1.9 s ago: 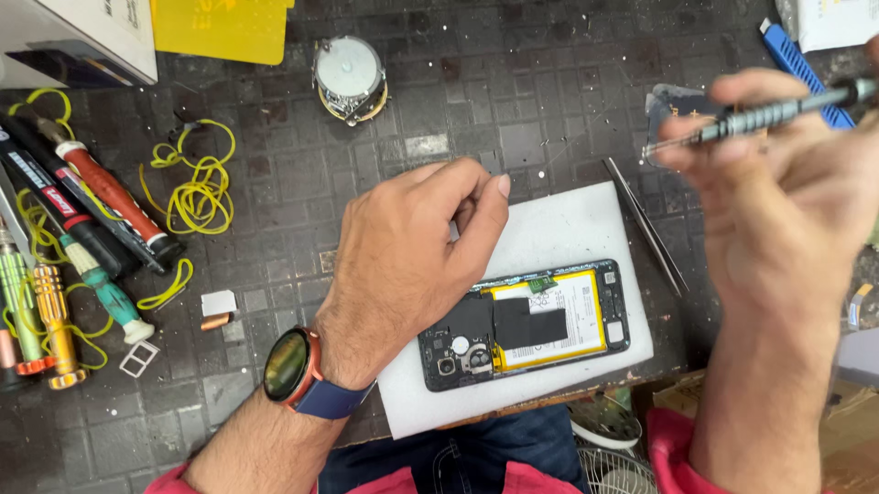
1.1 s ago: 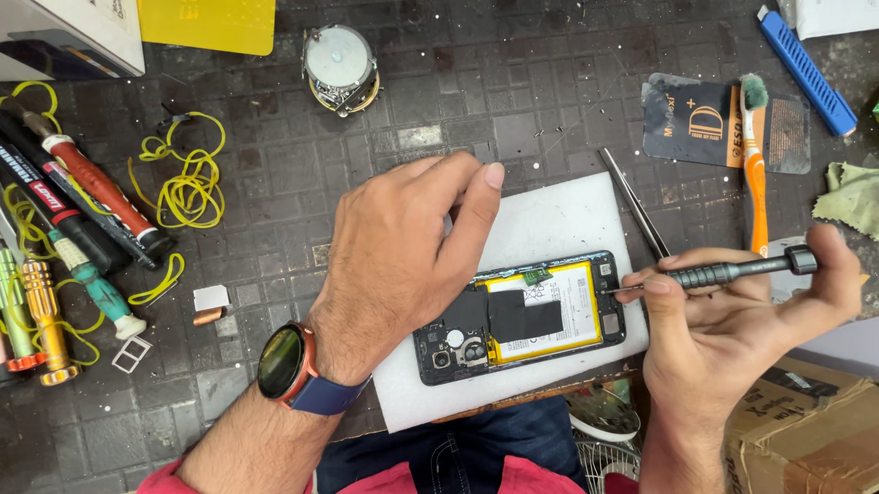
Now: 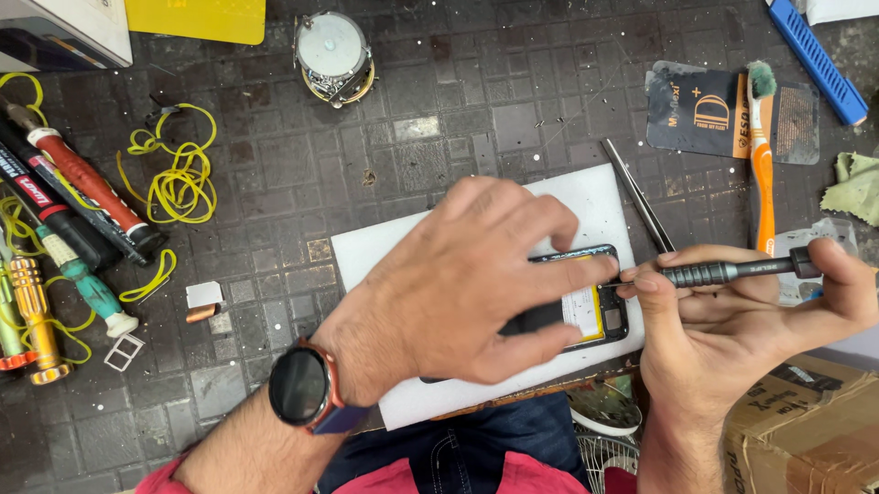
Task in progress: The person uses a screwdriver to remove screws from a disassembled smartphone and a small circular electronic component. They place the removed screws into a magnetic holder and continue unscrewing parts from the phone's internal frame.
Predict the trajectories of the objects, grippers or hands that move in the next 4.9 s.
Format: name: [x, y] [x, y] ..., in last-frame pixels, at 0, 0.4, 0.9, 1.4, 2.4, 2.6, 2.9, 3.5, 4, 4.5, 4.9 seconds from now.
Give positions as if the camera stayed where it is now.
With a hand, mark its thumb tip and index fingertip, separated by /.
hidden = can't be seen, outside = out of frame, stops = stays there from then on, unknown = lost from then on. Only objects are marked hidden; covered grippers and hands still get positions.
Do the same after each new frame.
dark grey metal precision screwdriver: [722, 272] [722, 273] [724, 278] [724, 284] [673, 296] [675, 298] [677, 300] [677, 300] [678, 302] [681, 292] [687, 298]
left hand: [575, 339]/[599, 274] [570, 369]/[590, 290] [568, 390]/[584, 285] [567, 386]/[583, 277] [561, 371]/[576, 271] [561, 370]/[578, 269] [556, 366]/[577, 272] [550, 366]/[577, 273] stops
right hand: [648, 277]/[794, 261] [657, 275]/[804, 260] [656, 276]/[803, 261] [653, 280]/[802, 274] [673, 308]/[734, 281] [660, 304]/[736, 283] [674, 312]/[749, 288] [649, 307]/[752, 292] [659, 314]/[758, 294] [648, 312]/[762, 275] [662, 313]/[769, 277]

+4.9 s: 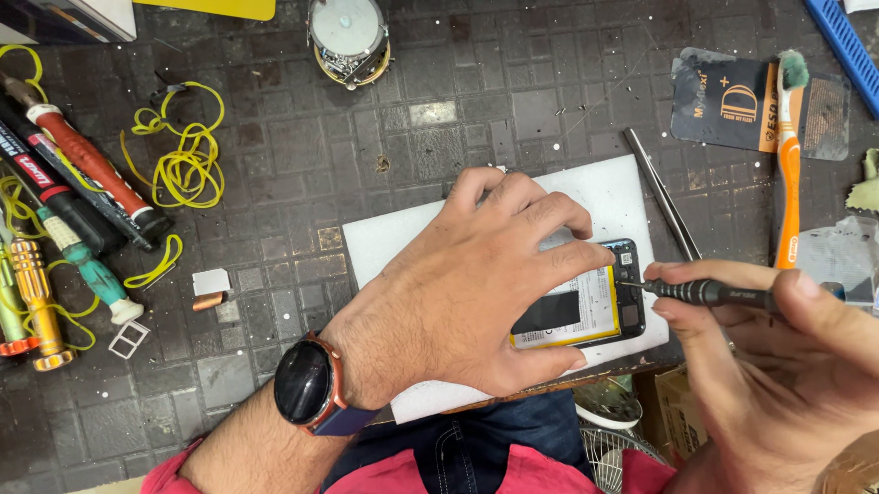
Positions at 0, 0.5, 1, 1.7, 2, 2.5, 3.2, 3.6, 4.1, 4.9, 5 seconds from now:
dark grey metal precision screwdriver: [709, 292] [715, 284] [845, 126] [836, 33] [843, 28] [817, 35] [764, 39] [793, 30] [853, 154] [749, 340] [750, 342]
left hand: [562, 361]/[595, 264] [566, 358]/[597, 263] [564, 349]/[597, 255] [556, 350]/[597, 251] [560, 346]/[602, 254] [563, 345]/[599, 255] stops
right hand: [680, 307]/[800, 273] [667, 288]/[812, 270] [862, 146]/[828, 122] [841, 35]/[812, 28] [818, 22]/[795, 35] [778, 37]/[796, 40] [715, 57]/[821, 6] [735, 73]/[835, 11] [778, 151]/[830, 144] [696, 330]/[822, 333] [696, 331]/[822, 334]

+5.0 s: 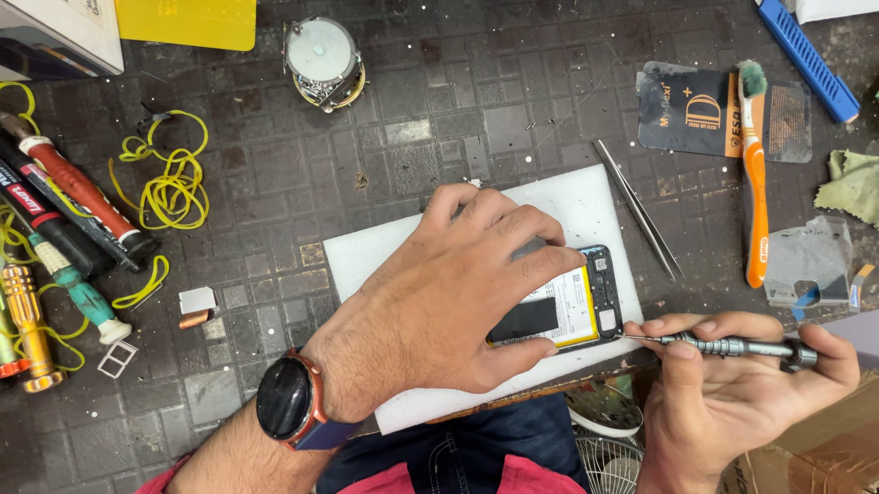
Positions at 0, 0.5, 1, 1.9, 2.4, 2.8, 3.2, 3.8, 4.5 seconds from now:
dark grey metal precision screwdriver: [727, 346] [726, 343] [726, 341] [691, 364] [696, 361] [687, 361] [678, 358] [591, 378] [607, 367]
left hand: [546, 355]/[574, 264] [546, 356]/[571, 262] [546, 353]/[571, 260] [542, 352]/[570, 261] [542, 349]/[567, 258] [531, 382]/[572, 258] [522, 376]/[558, 255] [452, 396]/[474, 275] [450, 391]/[480, 272]
right hand: [674, 336]/[795, 335] [672, 332]/[789, 335] [672, 334]/[792, 331] [702, 368]/[741, 332] [702, 382]/[766, 353] [668, 372]/[720, 361] [655, 369]/[722, 334] [566, 386]/[606, 374] [577, 357]/[640, 357]

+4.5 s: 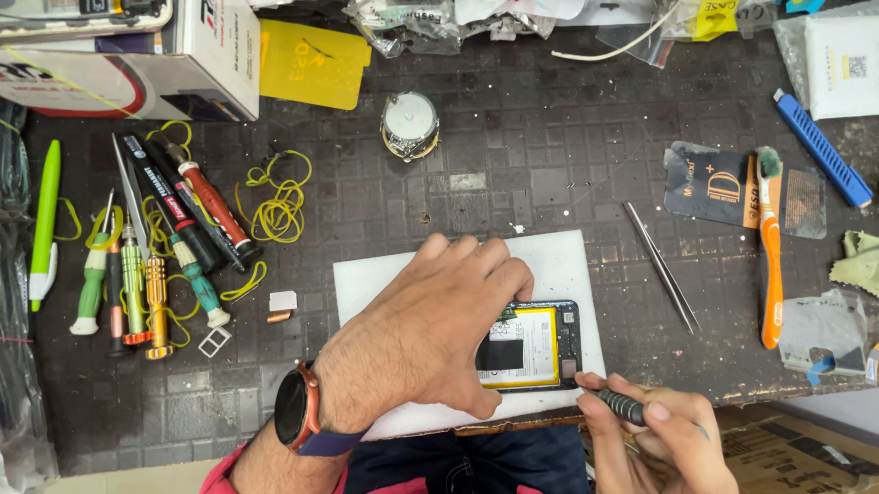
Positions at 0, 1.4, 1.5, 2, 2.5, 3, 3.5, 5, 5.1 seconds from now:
dark grey metal precision screwdriver: [625, 406] [607, 167] [606, 165] [586, 174] [576, 176] [638, 209] [630, 298] [651, 210] [641, 214]
left hand: [478, 405]/[513, 302] [514, 383]/[510, 306] [522, 379]/[507, 305] [524, 375]/[509, 305] [525, 367]/[509, 303] [546, 280]/[541, 259] [530, 279]/[557, 281] [530, 307]/[545, 302] [533, 311]/[545, 306]
right hand: [598, 397]/[655, 397] [594, 179]/[594, 155] [591, 181]/[590, 159] [576, 189]/[581, 172] [580, 183]/[592, 164] [590, 200]/[610, 197] [551, 288]/[561, 268] [661, 233]/[676, 128] [642, 246]/[705, 113]

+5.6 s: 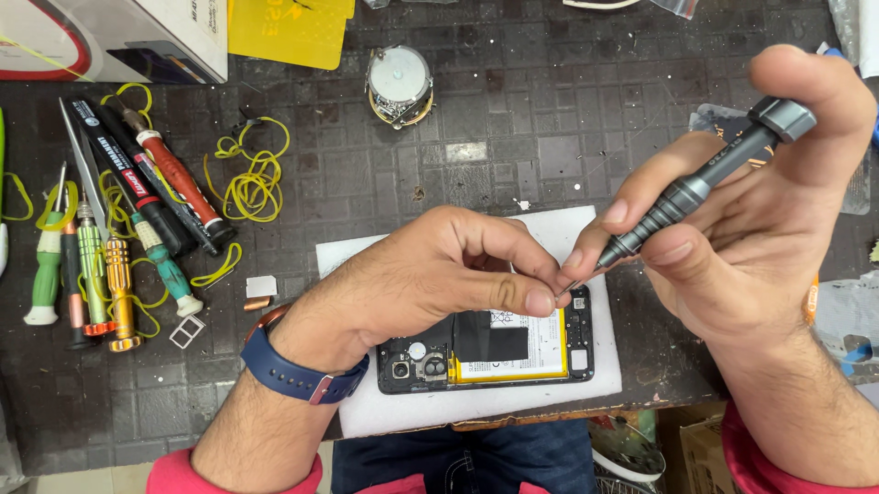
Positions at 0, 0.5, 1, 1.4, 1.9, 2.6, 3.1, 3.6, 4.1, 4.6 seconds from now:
dark grey metal precision screwdriver: [685, 195] [694, 216] [694, 237] [693, 230] [763, 189] [671, 387] [649, 400] [692, 339] [676, 347] [678, 349]
left hand: [544, 300]/[557, 290] [545, 296]/[557, 286] [545, 301]/[558, 291] [542, 321]/[561, 294] [480, 160]/[560, 248] [514, 178]/[562, 246] stops
right hand: [661, 238]/[762, 77] [659, 252]/[787, 99] [647, 273]/[773, 138] [657, 271]/[775, 103] [711, 216]/[745, 162] [633, 391]/[744, 377] [604, 412]/[705, 404] [661, 353]/[778, 292] [645, 351]/[735, 297] [643, 354]/[736, 305]

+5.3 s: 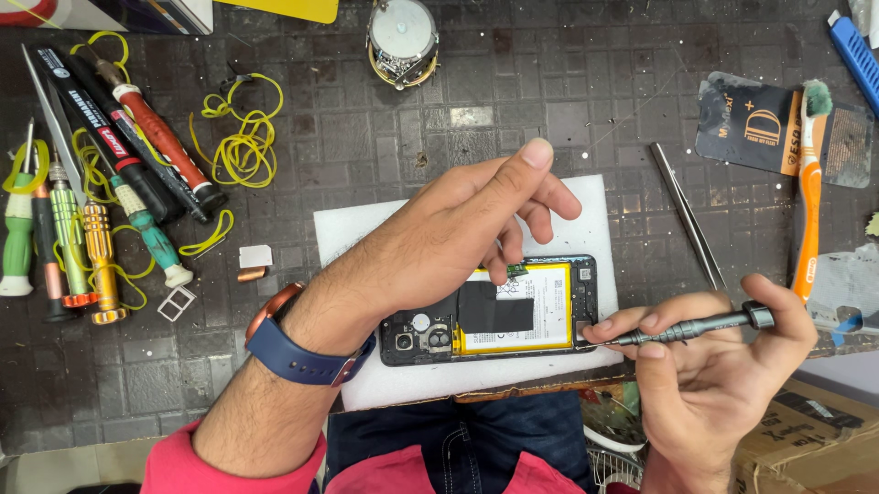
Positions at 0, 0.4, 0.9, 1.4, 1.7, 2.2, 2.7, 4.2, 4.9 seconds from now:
dark grey metal precision screwdriver: [688, 329] [687, 377] [652, 379] [650, 380] [649, 378] [620, 397] [645, 388] [648, 386] [668, 87]
left hand: [528, 145]/[568, 216] [529, 144]/[569, 214] [528, 151]/[570, 215] [532, 152]/[570, 217] [531, 154]/[570, 218] [531, 157]/[567, 220] [532, 156]/[565, 219] [542, 168]/[567, 224] [545, 177]/[566, 229]
right hand: [645, 335]/[755, 284] [626, 367]/[740, 343] [687, 393]/[705, 378] [677, 378]/[700, 367] [629, 379]/[705, 346] [609, 394]/[652, 391] [643, 386]/[722, 374] [613, 379]/[719, 355] [630, 117]/[637, 99]

